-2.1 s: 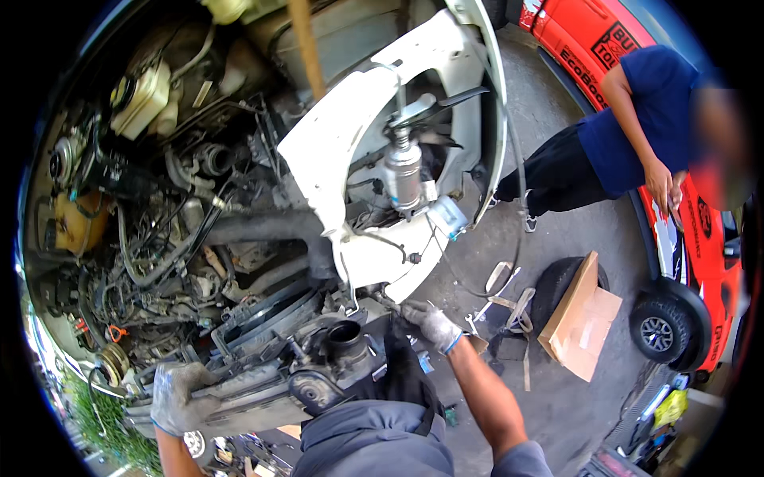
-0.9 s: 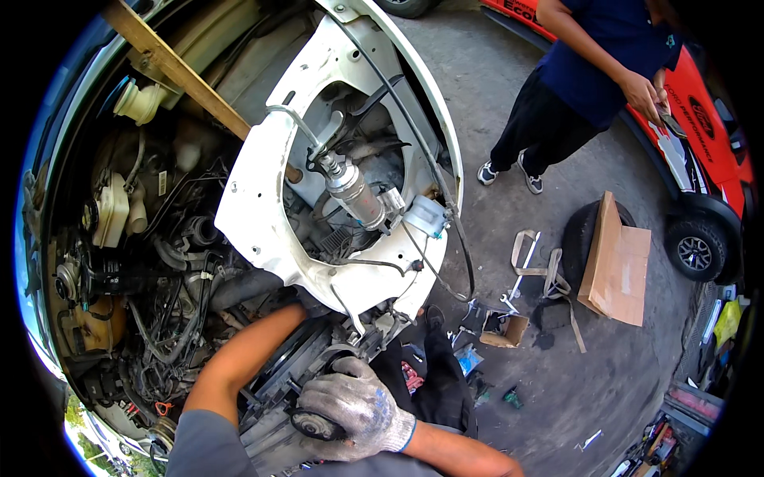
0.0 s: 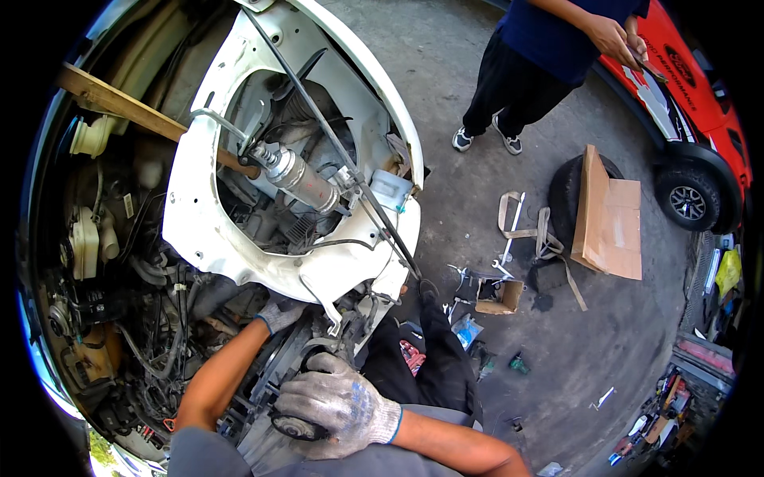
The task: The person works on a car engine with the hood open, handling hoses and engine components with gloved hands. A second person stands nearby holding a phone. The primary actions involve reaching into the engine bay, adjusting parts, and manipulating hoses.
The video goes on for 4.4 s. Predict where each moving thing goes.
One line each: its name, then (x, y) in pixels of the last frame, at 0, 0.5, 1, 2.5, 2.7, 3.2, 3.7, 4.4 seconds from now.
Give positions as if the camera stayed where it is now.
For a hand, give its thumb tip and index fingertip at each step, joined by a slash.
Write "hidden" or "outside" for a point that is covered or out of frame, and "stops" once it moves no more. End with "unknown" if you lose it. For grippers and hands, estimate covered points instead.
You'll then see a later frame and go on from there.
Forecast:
grey radiator and fan assembly: (269, 435) (261, 429) (249, 439) (241, 467) (251, 465) (304, 433) (325, 423) (315, 424)
black wiring harness with connector: hidden hidden hidden hidden hidden (365, 299) (359, 329) (359, 325)
left hand: (313, 297)/(309, 277) (272, 272)/(291, 269) (270, 304)/(268, 296) (338, 413)/(276, 360) (340, 407)/(302, 391) (321, 403)/(299, 396) (306, 401)/(290, 391) (288, 386)/(265, 373)
right hand: (304, 441)/(280, 400) (307, 437)/(284, 396) (302, 440)/(281, 403) (307, 319)/(306, 312) (386, 289)/(383, 312) (361, 300)/(353, 300) (373, 338)/(363, 328) (362, 339)/(359, 329)

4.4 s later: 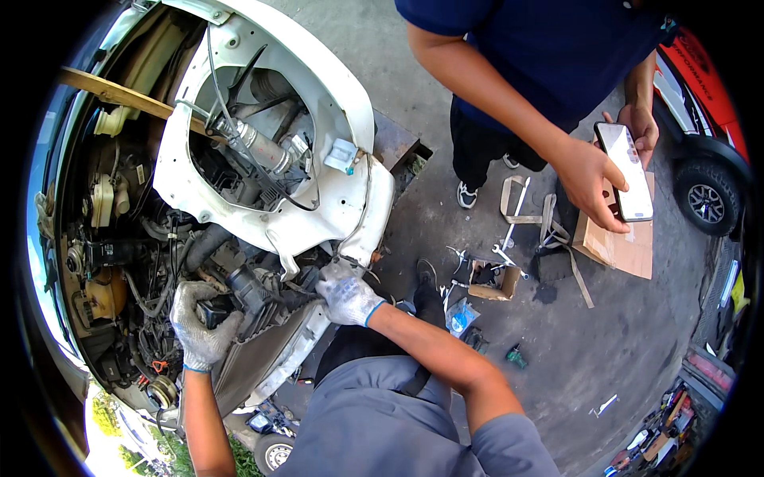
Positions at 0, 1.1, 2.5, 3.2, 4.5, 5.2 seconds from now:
grey radiator and fan assembly: (247, 352) (244, 334) (243, 348) (242, 340) (229, 337) (229, 337)
black wiring harness with connector: (322, 284) (362, 284) (370, 353) (437, 284) (492, 265) (448, 260)
left hand: (231, 314)/(212, 297) (215, 288)/(198, 268) (225, 291)/(205, 273) (214, 280)/(199, 261) (458, 249)/(458, 259) (389, 286)/(385, 269)
right hand: (324, 296)/(323, 288) (375, 306)/(372, 305) (431, 399)/(436, 401) (577, 281)/(573, 284) (520, 274)/(527, 265) (418, 254)/(407, 249)

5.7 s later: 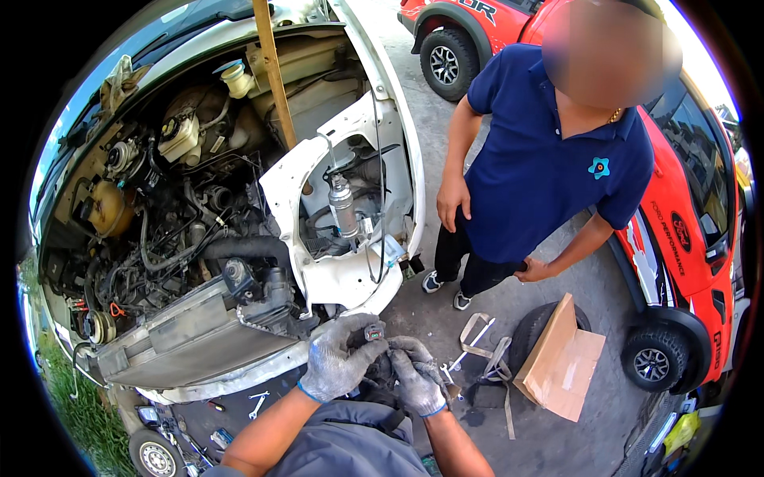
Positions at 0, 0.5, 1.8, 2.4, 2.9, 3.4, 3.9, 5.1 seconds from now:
grey radiator and fan assembly: (193, 334) (193, 334) (204, 337) (214, 360) (218, 354) (205, 348) (199, 340) (183, 340)
black wiring harness with connector: (406, 346) (393, 356) (382, 371) hidden hidden hidden hidden hidden
left hand: (382, 344)/(377, 323) (368, 364)/(361, 353) (189, 304)/(180, 300) (198, 351)/(186, 341) (198, 344)/(184, 335) (192, 333)/(180, 326) (182, 297)/(178, 296) (127, 361)/(115, 351)
right hand: (392, 352)/(386, 345) (381, 364)/(373, 357) (431, 354)/(422, 363) (373, 351)/(376, 350) (395, 285)/(390, 291) (394, 263)/(388, 272) (380, 280)/(377, 289) (197, 337)/(193, 330)

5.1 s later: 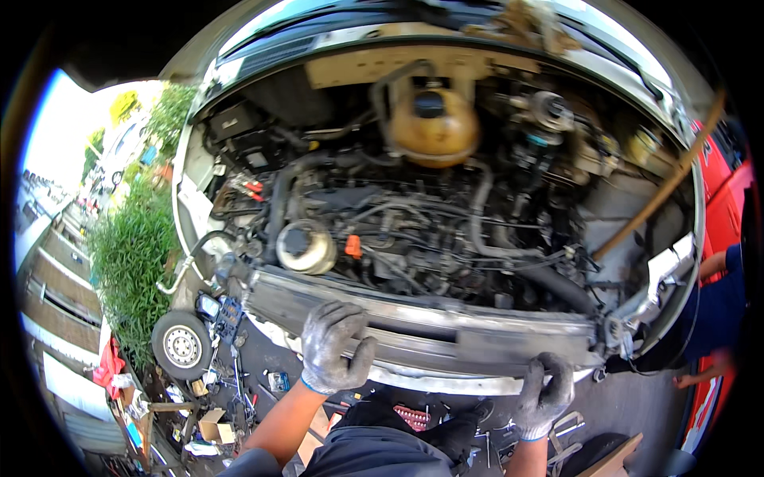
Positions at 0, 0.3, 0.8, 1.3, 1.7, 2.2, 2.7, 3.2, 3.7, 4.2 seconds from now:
grey radiator and fan assembly: (418, 328) (340, 316) (331, 325) (334, 330) (339, 321) (344, 322) (340, 318) (339, 315) (316, 309) (316, 305)
thick grey elbow hose: (282, 191) (282, 191) (282, 191) (278, 203) (276, 202) (277, 203) (273, 203) (269, 198) stops
left hand: (365, 336)/(362, 318) (226, 289)/(227, 287) (249, 270)/(260, 264) (277, 245)/(286, 247) (276, 246)/(285, 248) (281, 248)/(287, 251) (277, 253)/(280, 257) (275, 219)/(287, 227) (277, 227)/(286, 234) (275, 233)/(287, 245)
right hand: (540, 368)/(541, 360) (406, 307)/(417, 282) (367, 323)/(379, 304) (368, 327)/(379, 308) (371, 311)/(384, 295) (376, 306)/(391, 296) (384, 297)/(393, 296) (377, 297)/(386, 294) (281, 312)/(299, 286) (278, 310)/(297, 282)

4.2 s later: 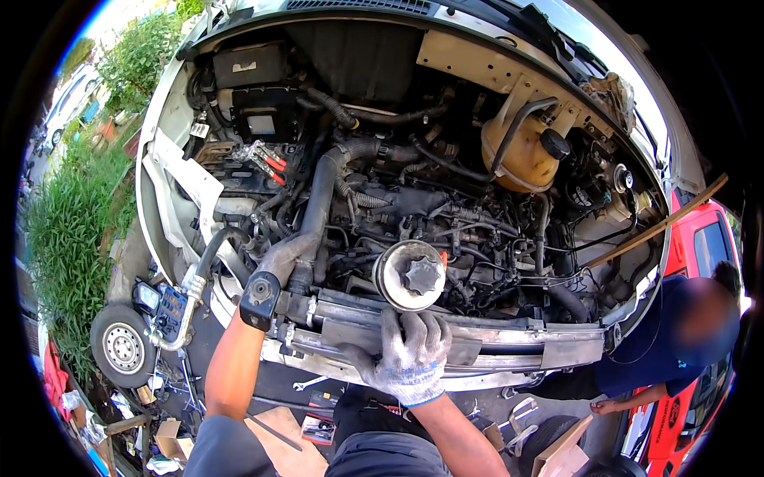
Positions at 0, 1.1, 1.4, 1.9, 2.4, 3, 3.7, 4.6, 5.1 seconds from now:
grey radiator and fan assembly: (418, 337) (430, 331) (421, 329) (405, 339) (409, 342) (405, 380) (440, 371) (487, 358) (478, 356)
round white fluid reservoir with black cap: (411, 275) (390, 197) (406, 217) (411, 268) stops
thick grey elbow hose: (322, 191) (333, 183) (333, 183) (322, 186) (321, 178) (328, 172) (311, 183) stops
ribbed grey hose with metal clamps: hidden hidden hidden hidden hidden hidden hidden (429, 291) (459, 256)
left hand: (312, 234)/(321, 250) (246, 292)/(246, 281) (236, 287)/(242, 274) (286, 290)/(275, 274) (292, 295)/(282, 278) (277, 354)/(260, 325) (285, 387)/(252, 366) (425, 391)/(418, 372) (423, 393)/(419, 373)
right hand: (348, 346)/(387, 311) (388, 213)/(406, 161) (404, 252)/(424, 180) (294, 230)/(312, 236) (298, 227)/(303, 230) (294, 210)/(331, 204) (491, 394)/(498, 347) (456, 316)/(456, 307) (506, 278)/(507, 272)

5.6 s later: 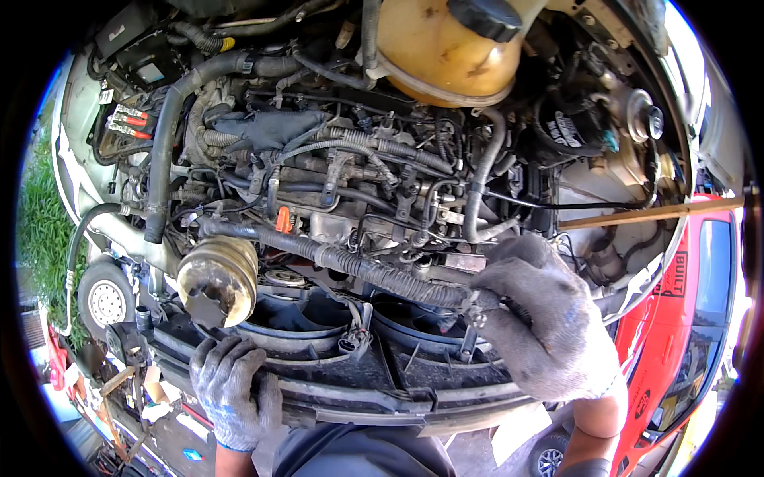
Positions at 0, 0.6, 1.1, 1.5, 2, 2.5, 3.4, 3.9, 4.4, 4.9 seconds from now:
grey radiator and fan assembly: (358, 376) (304, 376) (281, 371) (289, 376) (288, 387) (311, 389) (297, 389) (297, 386) (299, 386) (336, 385)
round white fluid reservoir with black cap: (217, 283) (216, 287) (210, 254) stops
ribbed grey hose with metal clamps: (346, 264) (313, 325) (202, 445) (240, 416) (257, 314) (255, 305) (247, 372) (251, 362) (254, 375) (262, 378)
left hand: (262, 379)/(257, 357) (239, 307)/(187, 299) (199, 320)/(177, 308) (239, 367)/(219, 351) (231, 367)/(223, 367) (228, 370)/(219, 351) (238, 374)/(222, 356) (236, 374)/(228, 361) (240, 379)/(232, 354) (231, 380)/(225, 357)
right hand: (484, 306)/(484, 283) (417, 394)/(415, 379) (323, 465)/(241, 439) (416, 433)/(391, 405) (386, 324)/(399, 305) (370, 353)/(364, 311) (358, 362)/(353, 345) (354, 356)/(356, 344) (367, 361)/(359, 325) (460, 333)/(456, 311)

